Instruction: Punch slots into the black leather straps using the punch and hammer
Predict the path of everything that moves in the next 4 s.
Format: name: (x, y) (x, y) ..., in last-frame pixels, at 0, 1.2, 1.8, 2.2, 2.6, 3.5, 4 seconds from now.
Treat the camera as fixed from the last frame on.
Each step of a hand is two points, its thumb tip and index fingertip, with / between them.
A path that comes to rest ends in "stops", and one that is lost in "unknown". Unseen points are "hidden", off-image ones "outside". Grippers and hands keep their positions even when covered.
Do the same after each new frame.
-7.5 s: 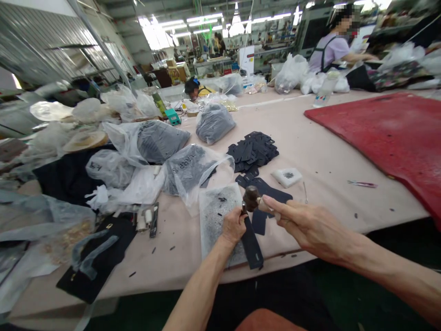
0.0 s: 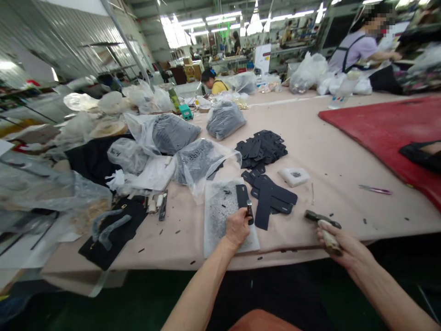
hammer with cloth-wrapped handle: (327, 230) (325, 148) (335, 211) (337, 219) stops
metal slot punch: (249, 211) (250, 211) (245, 209) (238, 206) (230, 202) (221, 202) (217, 212)
left hand: (247, 218)/(250, 215) (247, 218)/(250, 216) (246, 216)/(250, 214) (245, 213)/(248, 211) (240, 208)/(244, 208) (227, 215)/(225, 219) (245, 224)/(250, 216)
right hand: (319, 226)/(322, 224) (291, 189)/(289, 156) (331, 215)/(335, 222) (272, 211)/(269, 209) (257, 218)/(256, 217) (256, 221)/(258, 218) (252, 222)/(254, 219)

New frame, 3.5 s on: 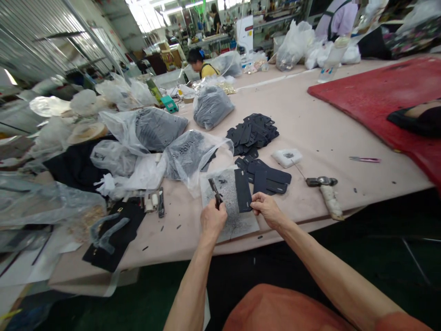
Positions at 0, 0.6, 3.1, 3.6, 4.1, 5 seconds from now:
metal slot punch: (216, 192) (212, 202) (212, 202) (212, 202) (212, 202) (210, 206)
left hand: (223, 203)/(221, 207) (241, 210)/(245, 201) unknown

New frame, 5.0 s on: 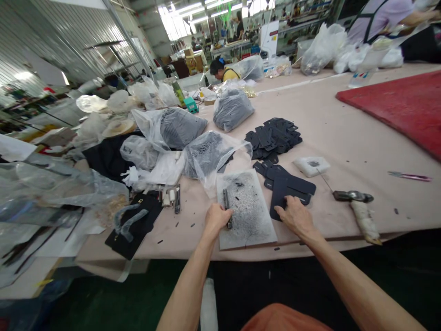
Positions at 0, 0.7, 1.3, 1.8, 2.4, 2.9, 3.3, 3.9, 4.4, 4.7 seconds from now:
metal slot punch: (227, 207) (224, 210) (228, 209) (232, 213) (234, 217) (237, 207) (236, 201) stops
black leather strap: (279, 194) (279, 194) (279, 194) (279, 194) (279, 194) (279, 194) (279, 194) (279, 198) (265, 204) (261, 190)
left hand: (231, 211)/(226, 216) (228, 212)/(226, 213) (235, 213)/(232, 209) (239, 218)/(236, 214) (245, 225)/(243, 218) (249, 213)/(246, 209) (246, 205)/(245, 201) stops
right hand: (277, 206)/(285, 199) (281, 204)/(285, 201) (259, 220)/(257, 219) (247, 236)/(247, 230) (253, 230)/(253, 238) (264, 213)/(266, 222) (278, 199)/(288, 194) (282, 194)/(286, 200) (268, 197)/(274, 203) (270, 193)/(267, 193)

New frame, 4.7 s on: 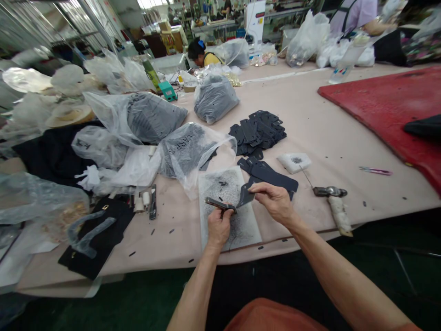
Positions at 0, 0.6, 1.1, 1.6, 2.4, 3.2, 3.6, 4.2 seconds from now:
metal slot punch: (220, 205) (221, 205) (221, 204) (220, 205) (224, 205) (231, 199) (236, 202) (236, 201)
black leather strap: (247, 194) (252, 220) (253, 221) (253, 217) (256, 225) (251, 230) stops
left hand: (230, 210)/(231, 207) (230, 209)/(231, 207) (230, 209)/(231, 207) (230, 210)/(231, 207) (234, 208)/(236, 205) (243, 204)/(244, 202) stops
right hand: (257, 197)/(253, 196) (259, 217)/(252, 204) (250, 210)/(243, 191) (265, 199)/(266, 201) (265, 240)/(264, 223) (256, 226)/(254, 212) stops

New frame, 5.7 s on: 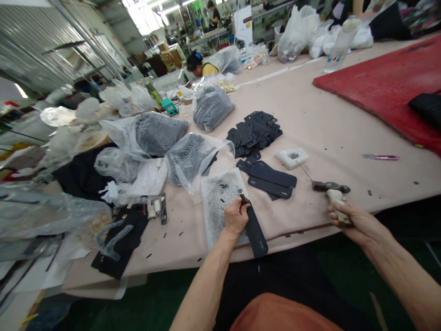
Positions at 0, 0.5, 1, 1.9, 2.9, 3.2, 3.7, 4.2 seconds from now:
hammer with cloth-wrapped handle: (336, 198) (264, 183) (258, 193) (332, 184) (336, 189) stops
metal slot punch: (245, 200) (245, 196) (246, 201) (244, 199) (227, 195) (226, 197) (223, 197) (223, 193)
left hand: (245, 205)/(247, 202) (245, 205)/(247, 203) (245, 205)/(247, 204) (245, 204)/(247, 203) (236, 200)/(237, 200) (235, 203)/(237, 203) (225, 201)/(226, 203) (236, 207)/(239, 204)
right hand: (331, 206)/(334, 203) (285, 202)/(271, 174) (279, 206)/(258, 186) (333, 192)/(337, 182) (258, 225)/(261, 228) (257, 222)/(260, 224) (259, 224)/(258, 219) (248, 223)/(245, 215)

